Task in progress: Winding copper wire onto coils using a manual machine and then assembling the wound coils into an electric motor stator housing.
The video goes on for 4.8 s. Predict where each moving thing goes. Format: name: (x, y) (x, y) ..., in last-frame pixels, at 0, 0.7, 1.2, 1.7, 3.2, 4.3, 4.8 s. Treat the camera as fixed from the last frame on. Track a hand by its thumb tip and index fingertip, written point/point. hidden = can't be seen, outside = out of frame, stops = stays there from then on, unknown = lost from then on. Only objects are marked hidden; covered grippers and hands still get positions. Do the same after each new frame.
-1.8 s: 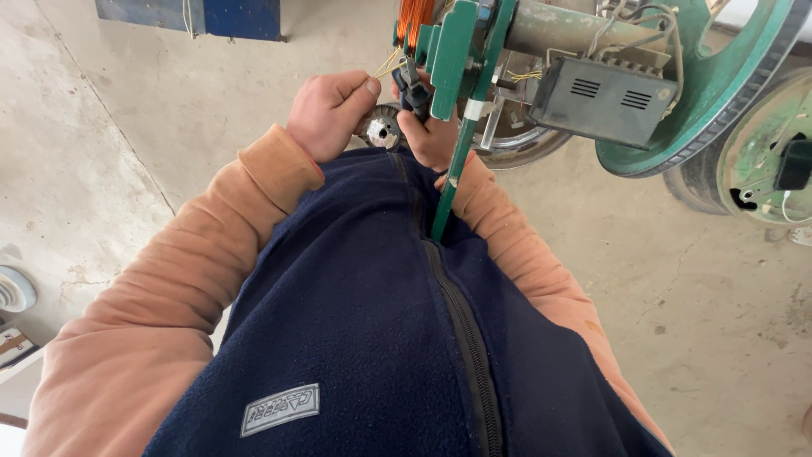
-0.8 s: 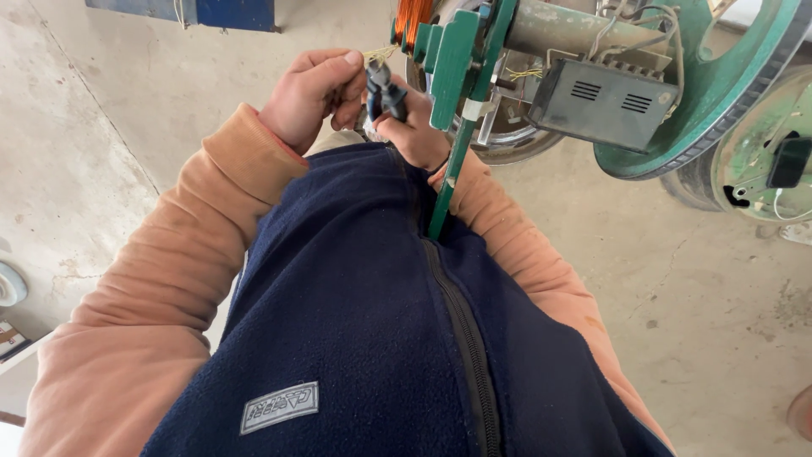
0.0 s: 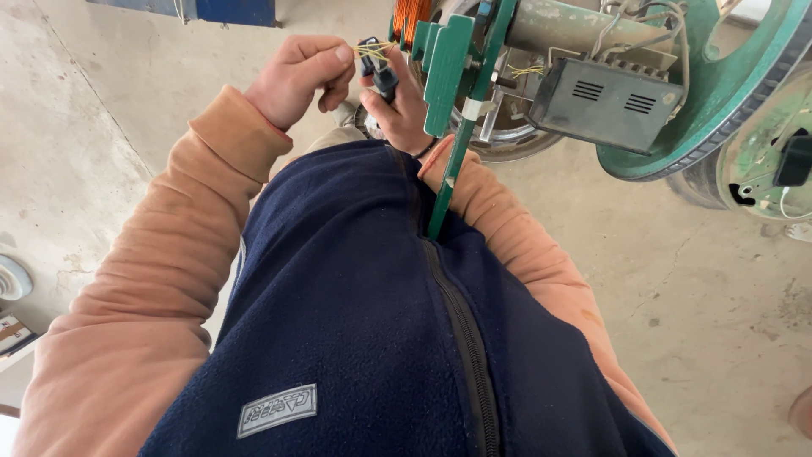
blue-handled cutting pliers: (378, 71) (387, 67) (387, 66) (391, 65) (464, 335) hidden hidden
yellow tying string: (370, 49) (371, 49) (373, 47) (369, 48) hidden hidden (526, 104)
left hand: (345, 51)/(340, 88) (347, 46)/(340, 81) (347, 42)/(341, 77) (346, 44)/(340, 79) (539, 103)/(533, 94) unknown
right hand: (364, 91)/(371, 46) (369, 84)/(372, 40) (370, 81)/(374, 41) (372, 75)/(376, 44) (454, 334)/(471, 338) (556, 115)/(574, 128) (561, 93)/(583, 103)

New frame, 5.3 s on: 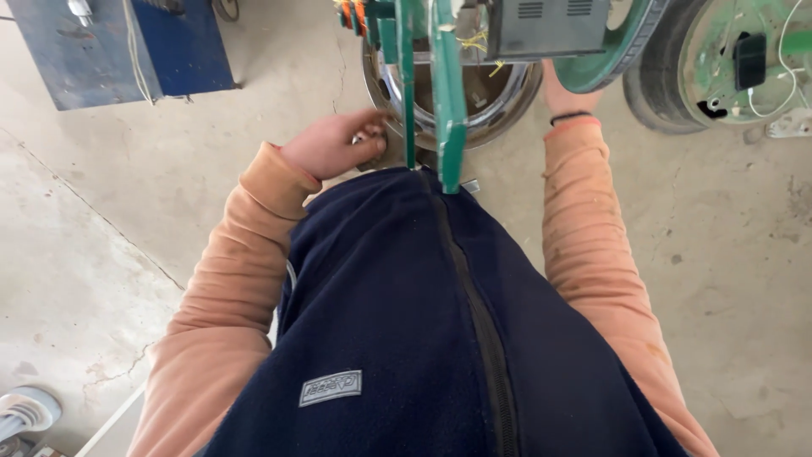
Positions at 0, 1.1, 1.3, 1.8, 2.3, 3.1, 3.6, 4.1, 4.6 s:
metal socket wrench: hidden (565, 170) (543, 252) (520, 302) (519, 304) stops
green winding arm with coil former: (406, 57) (406, 57) (406, 57) (406, 57) (406, 57) (400, 71) (392, 55) (402, 102) (395, 64)
copper wire coil: (353, 15) (353, 15) (353, 15) (341, 10) (337, 17) (335, 13) (321, 1) (307, 6) outside
left hand: (383, 147)/(390, 122) (369, 94)/(366, 110) (369, 70)/(376, 53) (358, 154)/(362, 151) (376, 207)/(375, 202) (317, 20)/outside (316, 16)/outside (321, 27)/(318, 6) (311, 16)/(312, 10)
right hand: (544, 49)/(571, 24) (602, 165)/(587, 162) (553, 216)/(554, 222) (519, 293)/(525, 292) (454, 222)/(458, 212) (377, 168)/(383, 151) (346, 150)/(363, 116) (333, 109)/(349, 110) (371, 207)/(380, 208)

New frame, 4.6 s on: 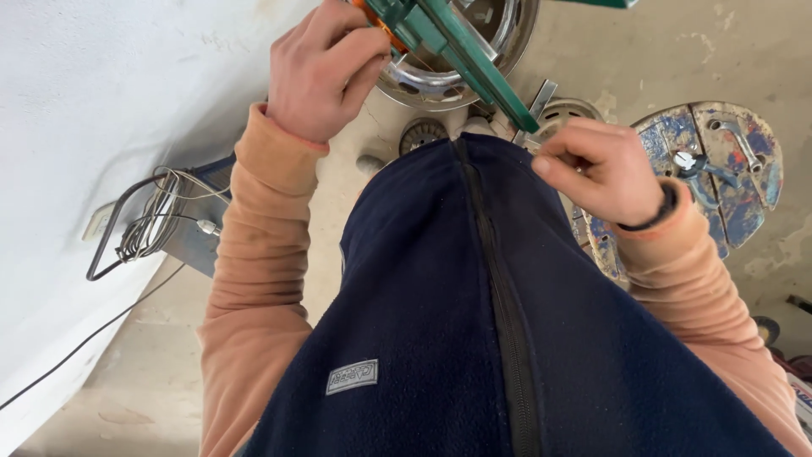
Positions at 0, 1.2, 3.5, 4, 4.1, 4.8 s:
green winding arm with coil former: (450, 38) (463, 55) hidden (386, 90) (386, 90) (420, 55)
copper wire coil: (378, 24) (375, 41) (338, 52) (341, 39) stops
left hand: (382, 65)/(383, 58) (468, 145)/(503, 114) (350, 43)/(347, 27) (346, 55)/(325, 17) (348, 54)/(329, 17) (364, 43)/(346, 26)
right hand: (539, 166)/(547, 160) (510, 177)/(506, 164) (375, 44)/(353, 20) unknown

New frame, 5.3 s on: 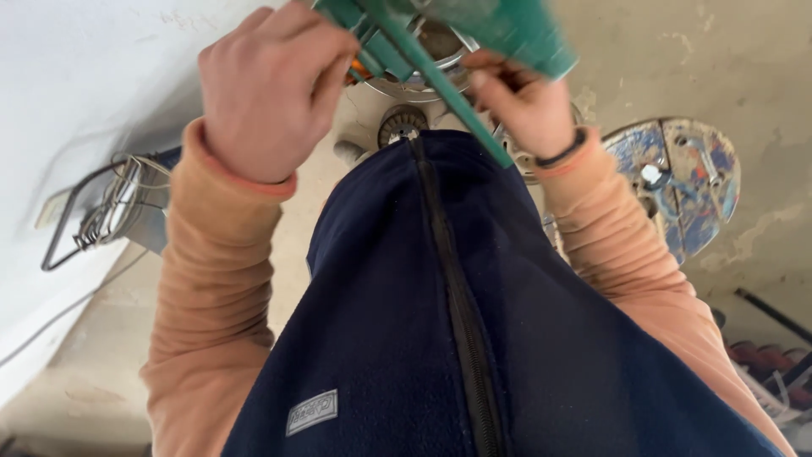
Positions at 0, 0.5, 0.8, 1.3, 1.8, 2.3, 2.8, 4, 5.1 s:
green winding arm with coil former: (406, 53) (419, 59) (415, 52) (411, 51) (417, 60) (440, 73) (431, 62) stops
copper wire coil: (359, 66) (362, 45) (359, 44) (343, 54) (347, 64) (328, 101) (349, 83) (340, 80) (342, 83)
left hand: (333, 56)/(341, 56) (340, 42)/(356, 28) (336, 46)/(341, 19) (350, 104)/(351, 58) (319, 101)/(317, 105) (216, 266)/(220, 260) (297, 195)/(294, 189) (274, 193)/(280, 177) (254, 182)/(267, 178)
right hand: (479, 77)/(474, 57) (434, 34)/(422, 35) (455, 34)/(446, 36) (443, 43)/(443, 58) (471, 119)/(443, 82) (464, 129)/(451, 101) (460, 126)/(444, 96) stops

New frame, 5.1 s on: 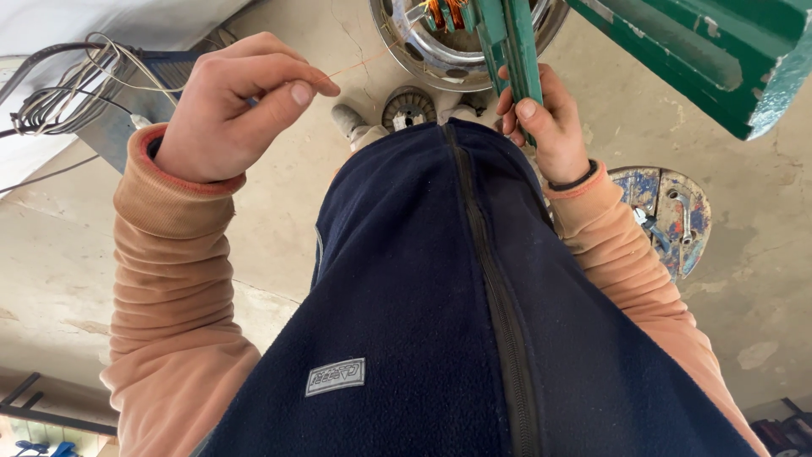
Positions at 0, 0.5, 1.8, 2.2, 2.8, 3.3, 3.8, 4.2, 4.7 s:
left hand: (308, 92)/(323, 92) (321, 93)/(323, 81) (340, 23)/(337, 19) (372, 99)/(379, 100) (382, 41)/(372, 20) (418, 48)/(426, 36) (385, 50)/(430, 18) (408, 45)/(424, 24) (438, 29)/(426, 27)

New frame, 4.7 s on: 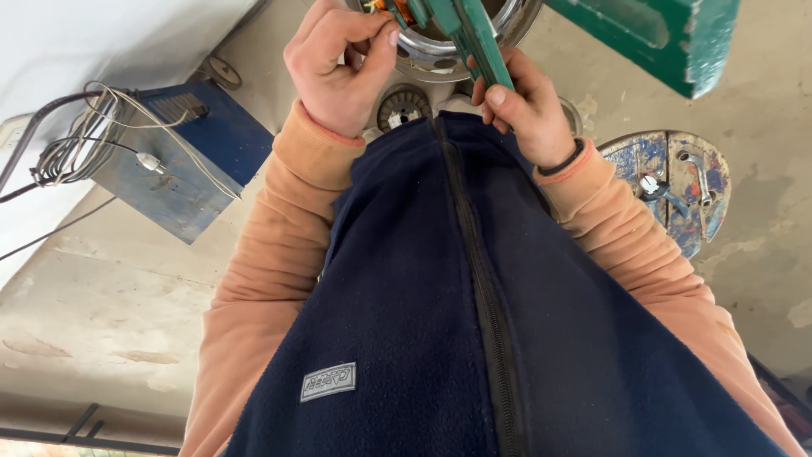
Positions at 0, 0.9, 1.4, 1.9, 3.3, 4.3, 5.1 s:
copper wire coil: (390, 10) outside outside outside (389, 1) (406, 3) (402, 5)
left hand: (395, 29)/(382, 29) (369, 29)/(362, 6) (374, 23)/(369, 3) (387, 42)/(363, 17) (384, 39)/(387, 26) (380, 9)/outside (372, 1)/outside

